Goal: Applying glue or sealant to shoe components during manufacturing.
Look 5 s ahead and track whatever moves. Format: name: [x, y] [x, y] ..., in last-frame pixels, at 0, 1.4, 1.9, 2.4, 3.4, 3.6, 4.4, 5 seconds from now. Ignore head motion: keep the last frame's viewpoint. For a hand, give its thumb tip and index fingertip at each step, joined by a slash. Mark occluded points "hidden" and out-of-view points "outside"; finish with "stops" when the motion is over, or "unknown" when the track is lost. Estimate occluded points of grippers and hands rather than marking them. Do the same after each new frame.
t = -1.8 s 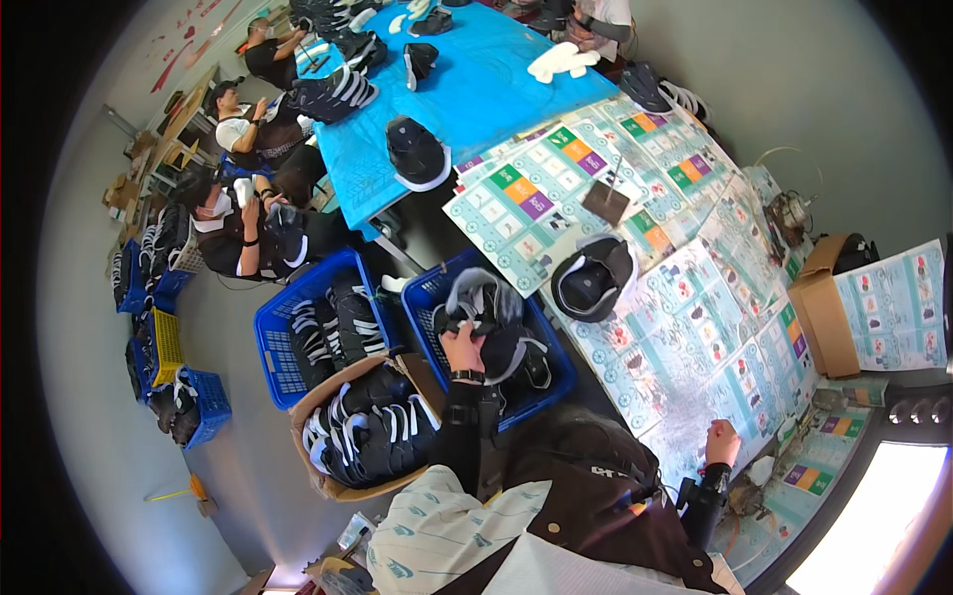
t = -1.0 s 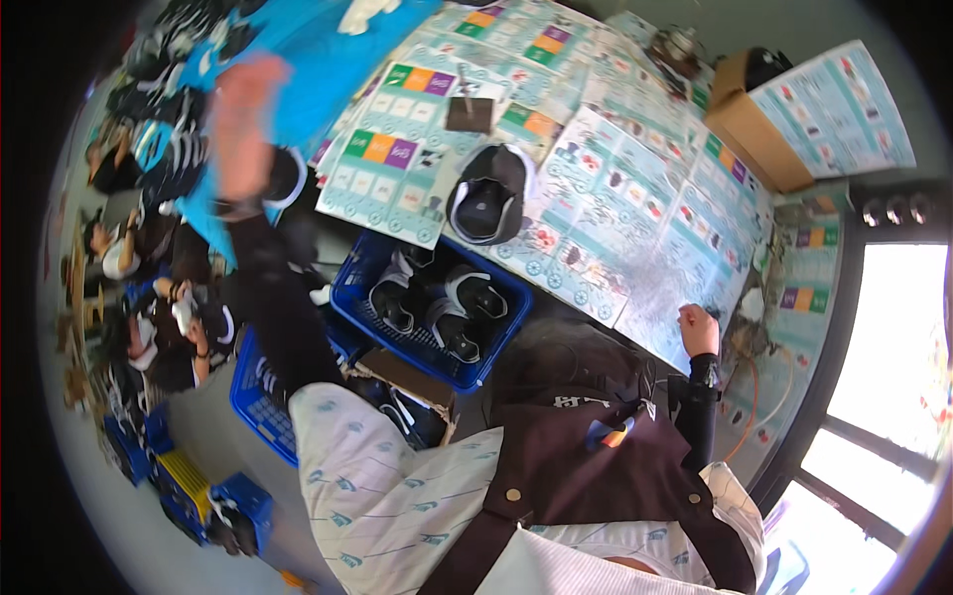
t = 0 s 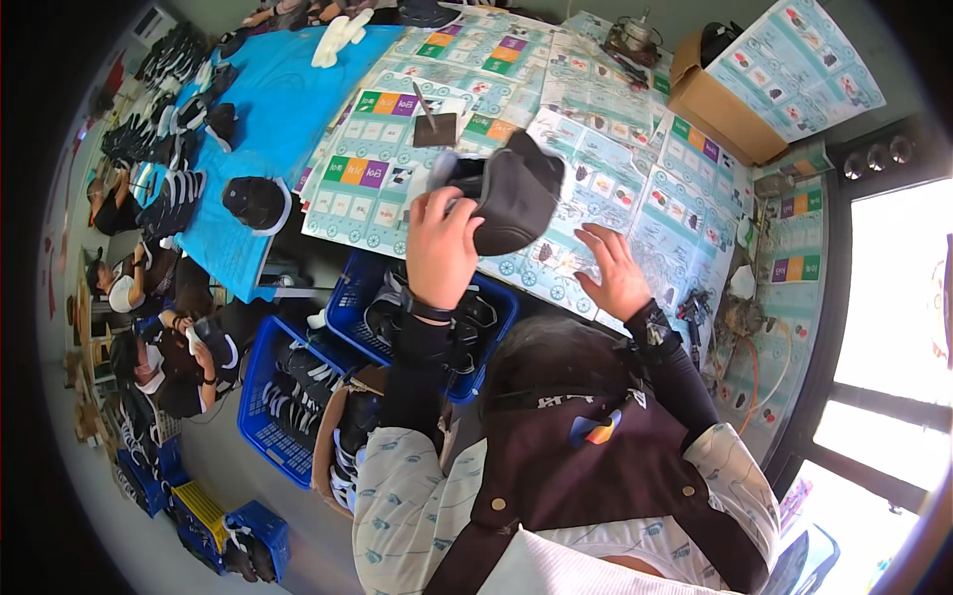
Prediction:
black shoe upper with white edge: [503, 193] [462, 197] stops
black shoe upper with white edge: [476, 314] [493, 314] [476, 308] [477, 318] [620, 315] [618, 313] [626, 311] [644, 291]
left hand: [475, 216]/[470, 202] [488, 328]/[480, 337] [482, 313]/[478, 317] [449, 333]/[456, 339] [610, 287]/[610, 275] [606, 278]/[607, 271] [607, 257]/[606, 264] [625, 214]/[629, 204]
right hand: [584, 269]/[582, 231] [593, 340]/[596, 339] [574, 320]/[573, 316] [557, 336]/[521, 306] [637, 289]/[644, 293] [641, 291]/[642, 286] [652, 277]/[649, 276] [686, 264]/[686, 244]

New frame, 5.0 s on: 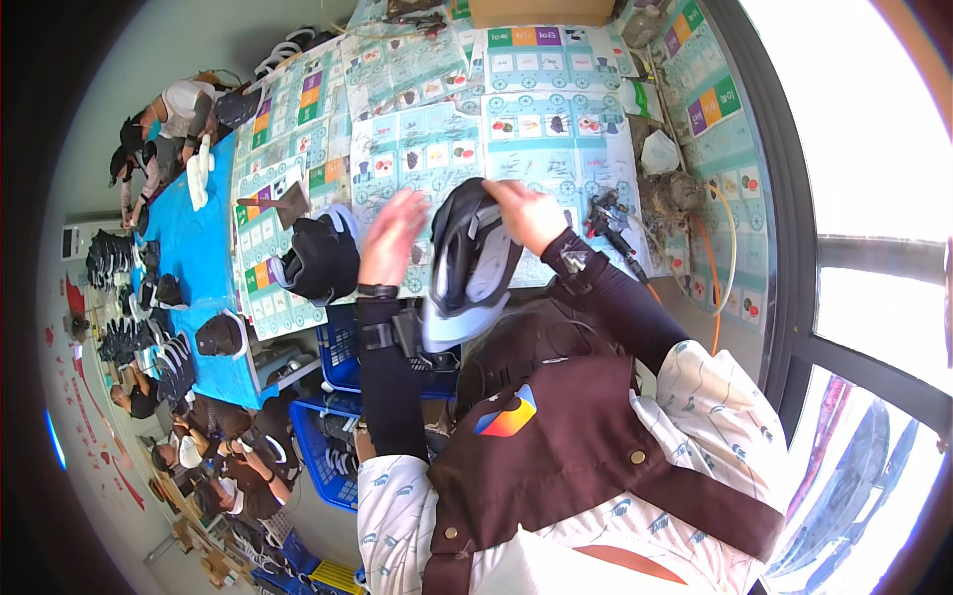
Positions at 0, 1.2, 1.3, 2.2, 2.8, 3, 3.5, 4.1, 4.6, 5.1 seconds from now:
black shoe upper with white edge: [469, 265] [485, 219] [490, 217] [496, 214] [491, 216] [497, 213] [495, 213] [496, 214] [492, 215] [505, 218]
glue spray gun with red knobs: [609, 222] [603, 206] [603, 209] [572, 222] [568, 230] [568, 234] [569, 232] [573, 233] [571, 238] [597, 217]
left hand: [400, 208]/[410, 187] [448, 202]/[443, 197] [453, 200]/[448, 198] [459, 197]/[454, 198] [464, 198]/[453, 199] [467, 197]/[457, 199] [463, 199]/[452, 200] [464, 198]/[454, 199] [451, 197]/[448, 198] [467, 198]/[466, 193]
right hand: [506, 202]/[492, 182] [590, 229]/[591, 218] [605, 227]/[609, 217] [571, 237]/[563, 228] [571, 243]/[566, 237] [569, 245]/[561, 236] [570, 236]/[562, 230] [574, 246]/[568, 240] [570, 248]/[561, 242] [589, 238]/[587, 229]

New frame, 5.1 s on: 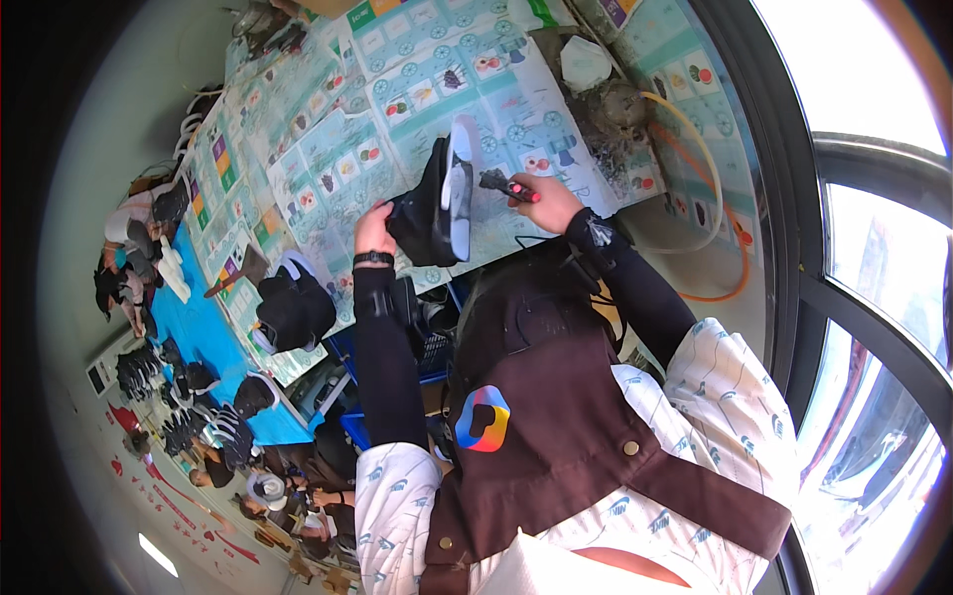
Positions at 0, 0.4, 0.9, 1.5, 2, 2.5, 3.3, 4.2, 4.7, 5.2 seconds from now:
black shoe upper with white edge: [436, 198] [403, 194] [410, 200] [402, 199] [401, 204] [402, 205] [404, 204] [347, 225] [348, 211] [348, 211]
glue spray gun with red knobs: [508, 186] [479, 210] [468, 221] [474, 220] [478, 212] [474, 222] [476, 219] [520, 176] [550, 178] [550, 178]
left hand: [387, 197]/[387, 189] [363, 217]/[355, 201] [368, 210]/[367, 204] [372, 200]/[365, 193] [370, 205]/[360, 197] [372, 208]/[359, 198] [373, 209]/[361, 198] [310, 226]/[294, 224] [598, 104]/[587, 75] [618, 82]/[610, 74]
right hand: [519, 200]/[516, 189] [496, 215]/[484, 208] [490, 222]/[479, 214] [494, 224]/[483, 215] [493, 219]/[484, 208] [492, 226]/[485, 218] [492, 226]/[485, 216] [531, 187]/[535, 175] [556, 230]/[553, 214] [590, 350]/[597, 341]

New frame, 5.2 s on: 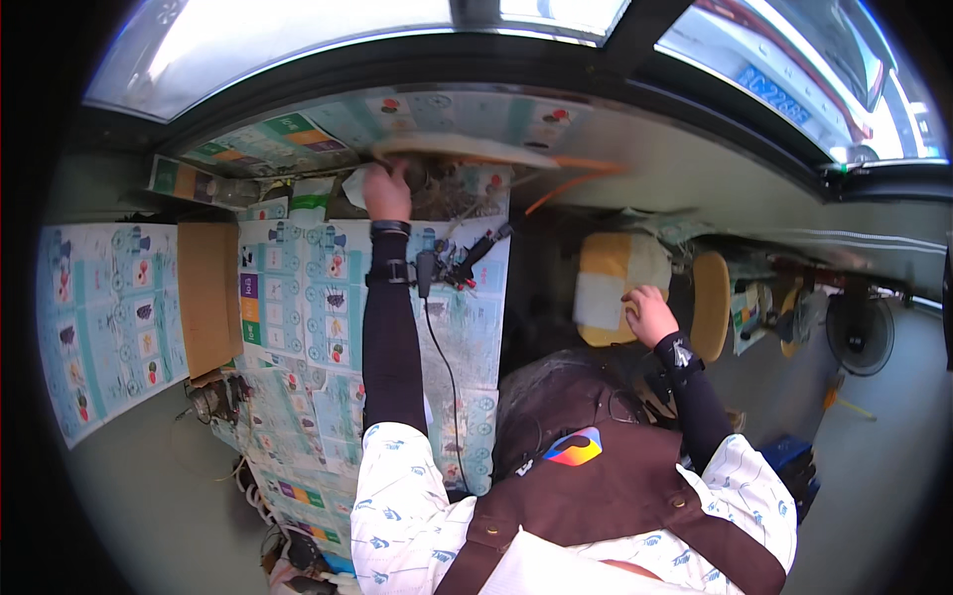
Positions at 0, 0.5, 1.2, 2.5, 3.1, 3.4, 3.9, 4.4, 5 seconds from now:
glue pot lid with hose: [402, 170] [356, 222] [411, 245] hidden hidden hidden hidden hidden hidden
large yellow metal can: hidden hidden hidden hidden hidden hidden hidden [441, 241] [459, 290]
left hand: [401, 161]/[392, 165] [381, 194]/[375, 199] [420, 244]/[422, 238] [400, 249]/[381, 240] [553, 313]/[545, 305] [496, 285]/[488, 279] [439, 236]/[432, 227] [432, 239]/[428, 229] [472, 291]/[470, 273]
right hand: [631, 308]/[627, 296] [647, 317]/[645, 307] [676, 331]/[676, 322] [692, 312]/[695, 314] [698, 311]/[716, 298] [712, 312]/[720, 307] [723, 321]/[730, 321] [721, 318]/[728, 317] [718, 306]/[725, 307]

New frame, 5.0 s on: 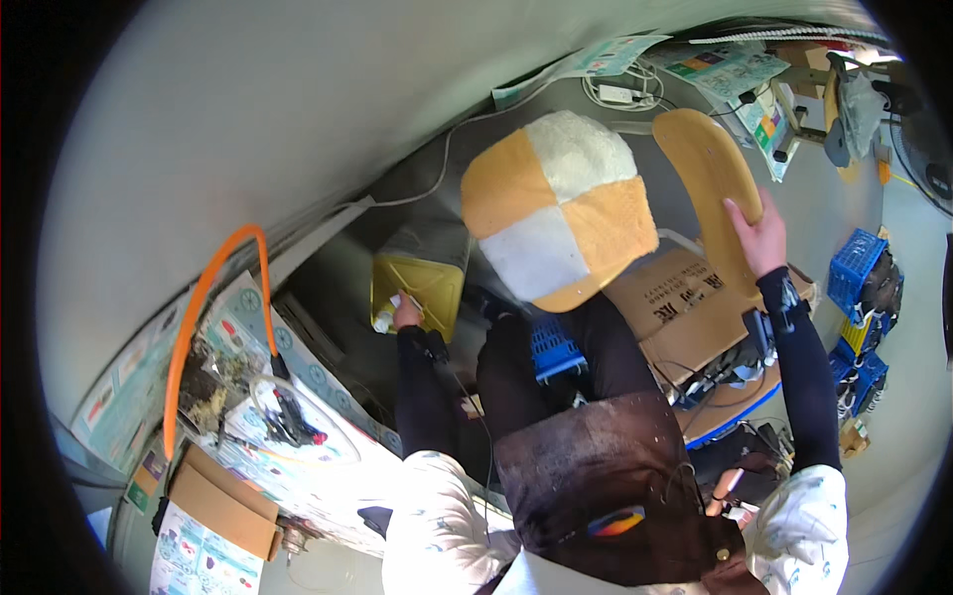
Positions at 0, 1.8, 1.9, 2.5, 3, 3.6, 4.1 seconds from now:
large yellow metal can: [417, 290] [593, 351] [602, 345] [638, 273] [649, 285] stops
small white cap: [381, 323] [534, 430] [544, 420] [602, 289] [611, 287] [531, 299] [370, 434]
left hand: [426, 288]/[413, 269] [551, 337]/[558, 380] [564, 325]/[569, 368] [644, 261]/[624, 278] [574, 276]/[546, 262] [493, 254]/[514, 283] [359, 423]/[367, 427]
right hand: [747, 202]/[762, 191] [726, 199]/[741, 193] [725, 199]/[740, 192] [723, 198]/[736, 186] [774, 294]/[787, 278] [811, 318]/[815, 310] [792, 318]/[793, 311]

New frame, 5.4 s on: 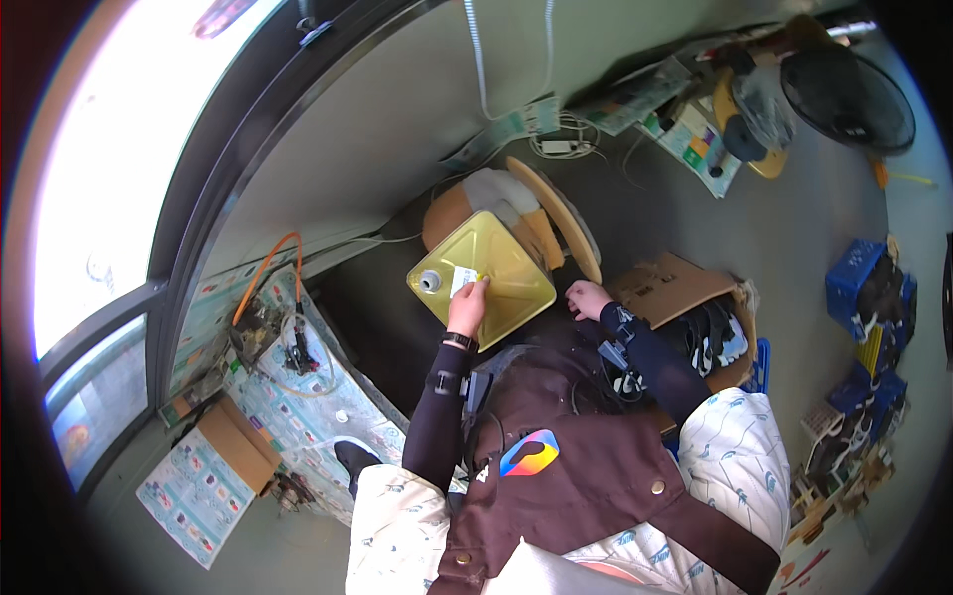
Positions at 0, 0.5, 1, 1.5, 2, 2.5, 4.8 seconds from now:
large yellow metal can: [482, 278] [387, 364] [291, 366] [271, 347] [268, 344] [263, 344] [302, 313]
left hand: [482, 275]/[486, 287] [340, 407]/[353, 409] [222, 412]/[235, 412] [210, 376]/[222, 384] [211, 363]/[223, 370] [214, 358]/[226, 363] unknown
right hand: [564, 290]/[563, 293] [494, 270]/[499, 281] [417, 282]/[432, 297] [380, 293]/[396, 308] [368, 298]/[385, 313] [348, 302]/[369, 322] [329, 324]/[351, 348]

